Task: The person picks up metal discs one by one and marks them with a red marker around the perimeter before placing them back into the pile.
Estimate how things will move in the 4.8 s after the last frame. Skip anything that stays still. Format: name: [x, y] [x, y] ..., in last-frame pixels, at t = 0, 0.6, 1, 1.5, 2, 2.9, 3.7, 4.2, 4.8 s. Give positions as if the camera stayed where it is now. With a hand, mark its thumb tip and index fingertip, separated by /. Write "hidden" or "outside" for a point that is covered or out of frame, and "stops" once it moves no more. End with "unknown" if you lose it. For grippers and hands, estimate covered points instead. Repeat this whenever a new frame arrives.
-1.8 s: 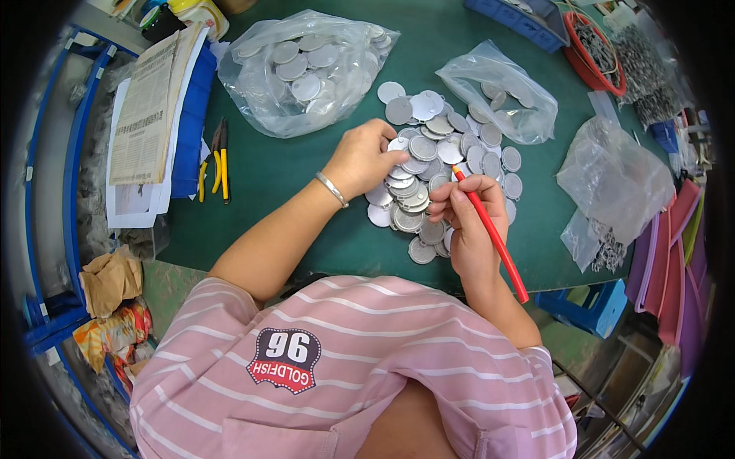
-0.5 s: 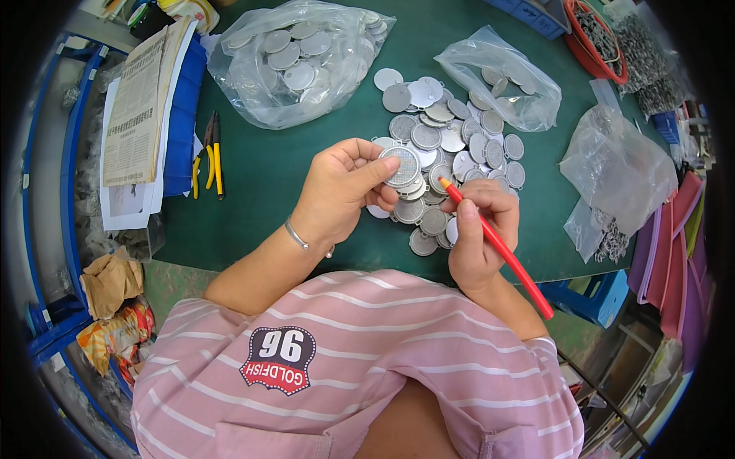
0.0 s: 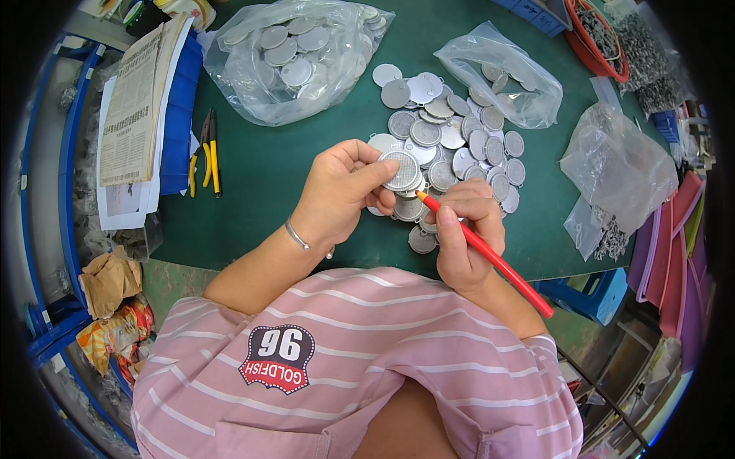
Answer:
red marker pencil: [486, 252] [484, 249] [486, 253] [487, 251] [487, 251] [481, 254] [481, 251] [468, 227] [501, 218]
silver metal disc: [399, 170] [402, 177] [402, 180] [396, 173] [396, 175] [396, 176] [392, 171] [416, 177] [288, 38]
left hand: [392, 160]/[385, 163] [394, 165]/[391, 173] [393, 165]/[390, 169] [393, 163]/[385, 151] [391, 161]/[385, 157] [388, 161]/[384, 160] [386, 159]/[377, 152] [397, 168]/[397, 176] [358, 117]/[355, 98]
right hand: [441, 209]/[451, 210] [440, 206]/[449, 207] [438, 208]/[446, 212] [442, 210]/[450, 215] [441, 209]/[450, 212] [433, 214]/[441, 213] [432, 212]/[438, 214] [432, 188]/[440, 172] [468, 173]/[468, 168]

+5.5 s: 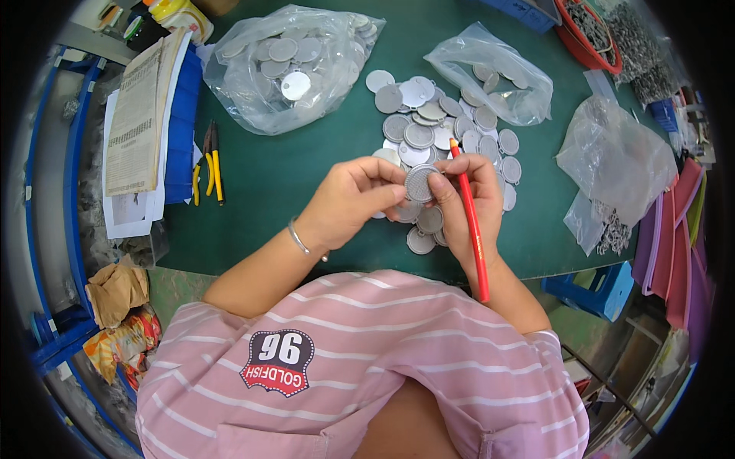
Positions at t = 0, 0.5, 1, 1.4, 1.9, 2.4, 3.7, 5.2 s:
red marker pencil: [472, 220] [491, 234] [479, 247] [473, 248] [473, 246] [482, 249] [502, 218] [457, 231]
silver metal disc: [424, 184] [389, 167] [391, 170] [393, 173] [394, 175] [392, 174] [409, 175] [404, 180]
left hand: [400, 180]/[406, 176] [385, 161]/[383, 152] [385, 165]/[384, 154] [390, 167]/[386, 158] [390, 169]/[387, 159] [386, 166]/[385, 158] [406, 172]/[406, 159] [393, 168]/[401, 166]
right hand: [431, 180]/[444, 167] [458, 194]/[455, 174] [434, 211]/[441, 212] [423, 212]/[431, 212] [430, 207]/[434, 208] [437, 212]/[444, 213] [460, 188]/[459, 195] [429, 191]/[431, 185]

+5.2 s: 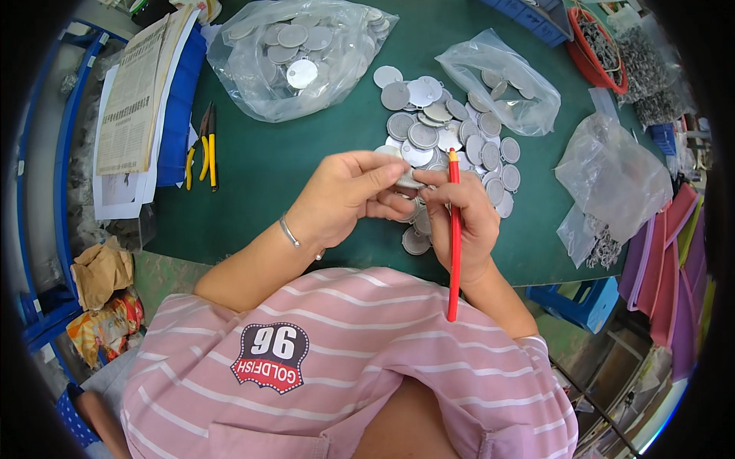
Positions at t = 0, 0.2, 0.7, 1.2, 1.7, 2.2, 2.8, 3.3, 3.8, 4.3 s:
red marker pencil: [456, 235] [477, 234] [484, 253] [483, 256] [449, 241] [497, 215] [494, 219] [475, 221] [495, 229] [488, 241]
silver metal disc: [408, 180] [398, 171] [399, 175] [398, 173] [399, 175] [403, 153] [318, 38] stops
left hand: [397, 167]/[404, 165] [390, 167]/[394, 151] [392, 173]/[394, 153] [391, 174]/[393, 154] [391, 170]/[397, 154] [367, 146]/[380, 149] [390, 154]/[385, 143] [401, 174]/[401, 162] [389, 165]/[395, 152] [390, 165]/[400, 154]
right hand: [430, 193]/[434, 187] [448, 192]/[454, 170] [439, 213]/[448, 214] [439, 216]/[446, 218] [422, 202]/[425, 186] [461, 175]/[456, 166] [455, 177]/[455, 164] [433, 177]/[439, 168] [464, 191]/[462, 186] [446, 204]/[449, 208]

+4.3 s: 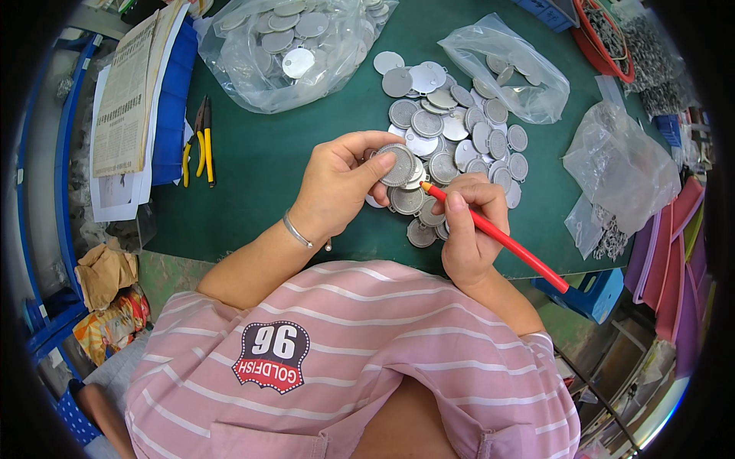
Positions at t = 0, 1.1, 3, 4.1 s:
red marker pencil: [496, 234] [498, 232] [484, 253] [465, 230]
silver metal disc: [394, 165] [393, 177] [399, 184] [397, 174]
left hand: [392, 155]/[403, 143] [393, 162]/[411, 161] [395, 167]/[409, 176] [391, 157]/[401, 153]
right hand: [452, 195]/[455, 199] [450, 195]/[454, 197] [430, 213]/[440, 212] [431, 189]/[442, 177]

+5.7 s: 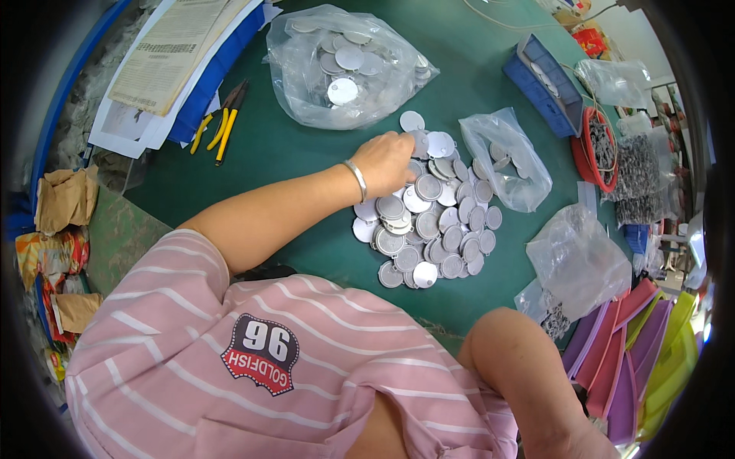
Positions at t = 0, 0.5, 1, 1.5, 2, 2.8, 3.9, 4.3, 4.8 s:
red marker pencil: hidden hidden hidden [460, 299] [458, 295] [466, 292] [456, 298] [455, 290] [466, 270]
silver metal disc: [412, 169] [410, 173] [415, 183] [404, 198] [402, 207] [400, 214] [400, 217] [404, 208] [411, 217]
left hand: [410, 174]/[409, 154] [409, 170]/[406, 162] [412, 175]/[411, 168] [403, 186]/[404, 178] [404, 198]/[405, 186] [402, 203]/[405, 192] [400, 204]/[395, 201] [397, 189]/[398, 194] [404, 208]/[400, 212]

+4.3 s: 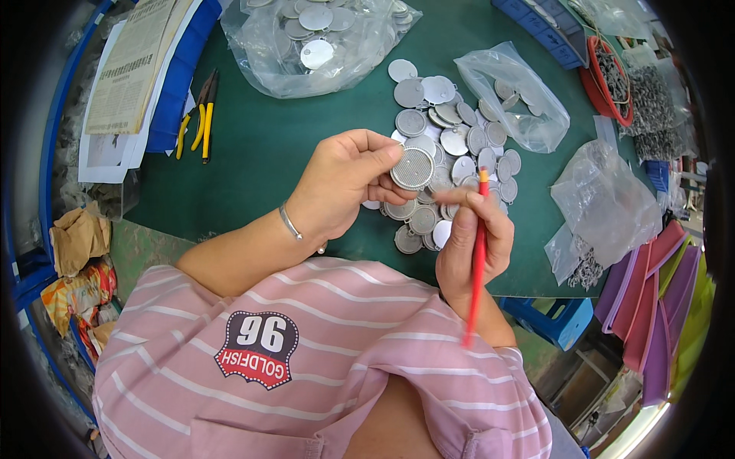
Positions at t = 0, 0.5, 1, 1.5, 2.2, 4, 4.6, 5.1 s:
red marker pencil: [479, 256] [490, 229] [499, 231] [482, 225] [485, 259] hidden hidden [620, 332]
silver metal disc: [411, 168] [420, 176] [311, 13] stops
silver metal disc: [410, 123] [410, 123] [411, 122] [419, 153] [407, 174] [405, 176] [410, 181] [411, 174]
left hand: [398, 148]/[401, 153] [410, 168]/[407, 172] [417, 131]/[407, 106] [422, 144]/[415, 144] [412, 161]/[409, 162] [410, 161]/[407, 165] [414, 169]/[410, 169] [413, 162]/[409, 164]
right hand: [444, 208]/[460, 201] [456, 176]/[465, 170] [472, 178]/[477, 175] [460, 175]/[471, 165] [453, 197]/[456, 179] unknown

